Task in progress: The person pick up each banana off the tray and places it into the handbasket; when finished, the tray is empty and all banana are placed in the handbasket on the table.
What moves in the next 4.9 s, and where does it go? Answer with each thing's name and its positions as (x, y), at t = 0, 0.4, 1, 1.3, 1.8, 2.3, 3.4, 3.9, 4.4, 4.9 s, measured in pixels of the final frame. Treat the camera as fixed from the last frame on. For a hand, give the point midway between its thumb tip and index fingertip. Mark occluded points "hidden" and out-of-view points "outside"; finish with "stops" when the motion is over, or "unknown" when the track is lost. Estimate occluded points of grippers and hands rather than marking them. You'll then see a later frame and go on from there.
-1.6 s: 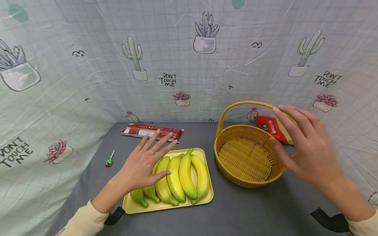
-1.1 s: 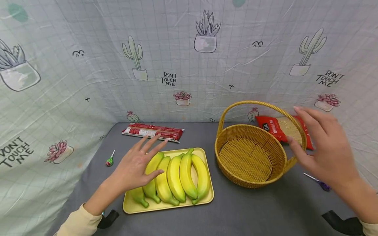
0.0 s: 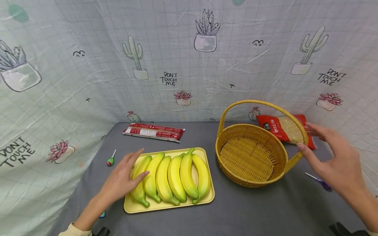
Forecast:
yellow banana: (138, 181) (138, 181) (138, 180) (140, 181) (141, 180) (136, 173) (159, 163) (170, 161) (187, 157) (206, 152)
left hand: (144, 161) (141, 166) (140, 172) (141, 171) (141, 173) (137, 166) (162, 155) (174, 155) (192, 151) (210, 148)
right hand: (302, 134) (301, 140) (301, 143) (302, 144) stops

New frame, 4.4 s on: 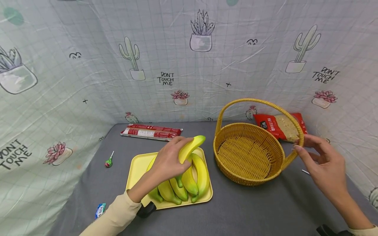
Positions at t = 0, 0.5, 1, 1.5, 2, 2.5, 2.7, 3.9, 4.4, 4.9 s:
yellow banana: (184, 155) (202, 151) (218, 145) (228, 142) (237, 137) (237, 140) (236, 143) (233, 147) stops
left hand: (189, 150) (207, 147) (222, 144) (233, 139) (241, 134) (240, 139) (240, 140) (192, 140) (169, 142) (158, 147)

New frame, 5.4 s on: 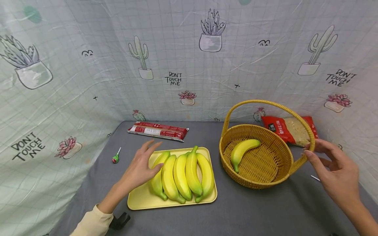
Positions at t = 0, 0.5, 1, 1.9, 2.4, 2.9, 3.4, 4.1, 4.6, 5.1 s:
yellow banana: (156, 176) (156, 176) (154, 174) (151, 172) (151, 168) (154, 159) (165, 154) (180, 150) (193, 148) (209, 142)
left hand: (161, 154) (159, 163) (156, 165) (154, 165) (153, 161) (158, 153) (169, 148) (185, 144) (198, 142) (214, 137)

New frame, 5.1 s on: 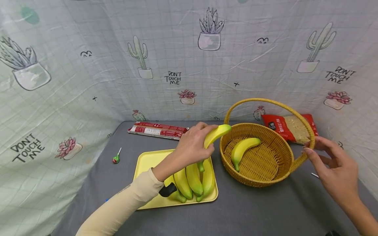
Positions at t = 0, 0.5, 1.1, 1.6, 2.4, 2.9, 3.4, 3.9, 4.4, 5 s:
yellow banana: (209, 140) (223, 137) (237, 136) (242, 135) (243, 139) (231, 145) stops
left hand: (214, 136) (228, 133) (241, 132) (244, 132) (244, 133) (237, 140) (213, 139) (197, 137) (183, 141) (173, 154)

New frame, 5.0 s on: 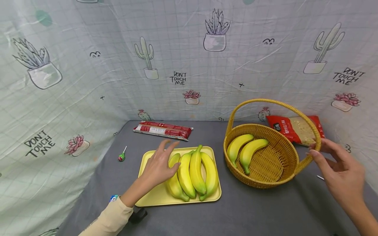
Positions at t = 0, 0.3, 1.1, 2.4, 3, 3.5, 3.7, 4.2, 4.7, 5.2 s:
yellow banana: (172, 179) (172, 179) (171, 174) (162, 172) (162, 170) (164, 168) (165, 168) (171, 166) (179, 162) (192, 156)
left hand: (178, 153) (176, 159) (173, 168) (165, 165) (165, 163) (167, 161) (168, 161) (174, 158) (184, 154) (196, 148)

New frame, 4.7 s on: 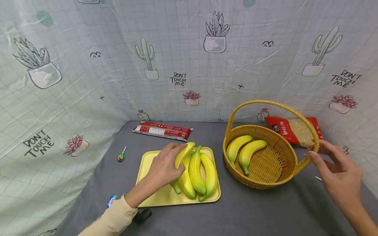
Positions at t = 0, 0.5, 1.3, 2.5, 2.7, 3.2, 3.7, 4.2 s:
yellow banana: (179, 163) (192, 156) (216, 151) (245, 146) (247, 145) (255, 147) (262, 155) (259, 160)
left hand: (183, 154) (196, 148) (221, 143) (252, 141) (253, 142) (261, 143) (266, 146) (257, 146)

